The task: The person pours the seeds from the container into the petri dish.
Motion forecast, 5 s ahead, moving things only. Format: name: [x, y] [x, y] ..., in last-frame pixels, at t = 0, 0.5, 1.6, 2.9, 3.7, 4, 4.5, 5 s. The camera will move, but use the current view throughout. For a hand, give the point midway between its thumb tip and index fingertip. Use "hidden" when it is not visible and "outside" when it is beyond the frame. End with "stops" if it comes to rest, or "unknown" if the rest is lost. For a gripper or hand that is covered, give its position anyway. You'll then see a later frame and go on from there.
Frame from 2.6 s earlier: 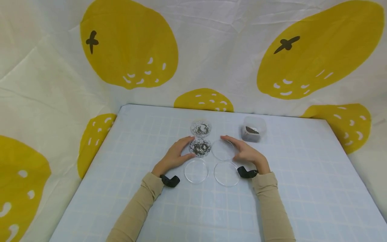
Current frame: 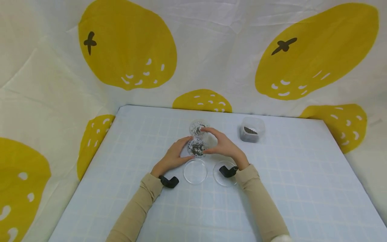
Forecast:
clear petri dish lid: [205, 142] [197, 145] [194, 146] [198, 146] stops
left hand: [192, 147] [190, 146] [189, 145] [189, 175] [194, 175] stops
right hand: [202, 141] [193, 145] [192, 149] [248, 113] [260, 129] [256, 132] stops

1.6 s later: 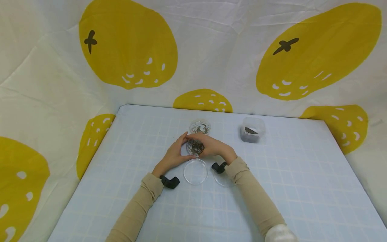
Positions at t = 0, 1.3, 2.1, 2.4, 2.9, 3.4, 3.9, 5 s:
clear plastic seed container: [253, 130] [253, 130] [252, 130] [253, 130] [251, 132] [252, 132] [245, 128] [213, 148]
left hand: [190, 145] [189, 175] [195, 175] stops
right hand: [192, 148] [249, 113] [261, 129] [256, 132] [254, 134] [254, 133] [247, 128] [213, 147]

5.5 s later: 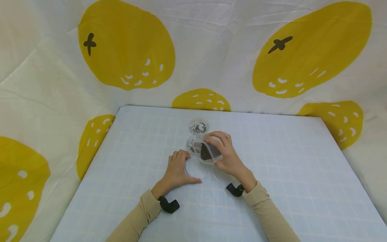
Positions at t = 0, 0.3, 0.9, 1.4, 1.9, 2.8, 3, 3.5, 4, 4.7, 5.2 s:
clear plastic seed container: [209, 149] [208, 151] [208, 151] [210, 149] [211, 149] [212, 148] [213, 147] [222, 140] [236, 131] [241, 136] [242, 135]
right hand: [212, 149] [212, 149] [211, 149] [214, 147] [214, 147] [216, 146] [216, 144] [223, 141] [238, 133] [244, 136] [246, 135]

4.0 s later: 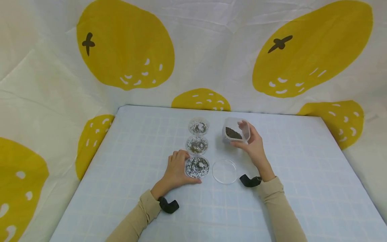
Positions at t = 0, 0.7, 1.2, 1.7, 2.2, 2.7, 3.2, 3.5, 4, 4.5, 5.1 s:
clear plastic seed container: [236, 131] [241, 136] stops
clear petri dish lid: [224, 171] [224, 171] [224, 171] [224, 171] [224, 171] [225, 172] [223, 171] [223, 169] [222, 166] [217, 163] [202, 162]
right hand: [238, 133] [244, 135] [246, 135] [254, 139] [241, 158] [225, 173] [223, 171] [222, 170] [220, 165] [213, 162] [198, 162]

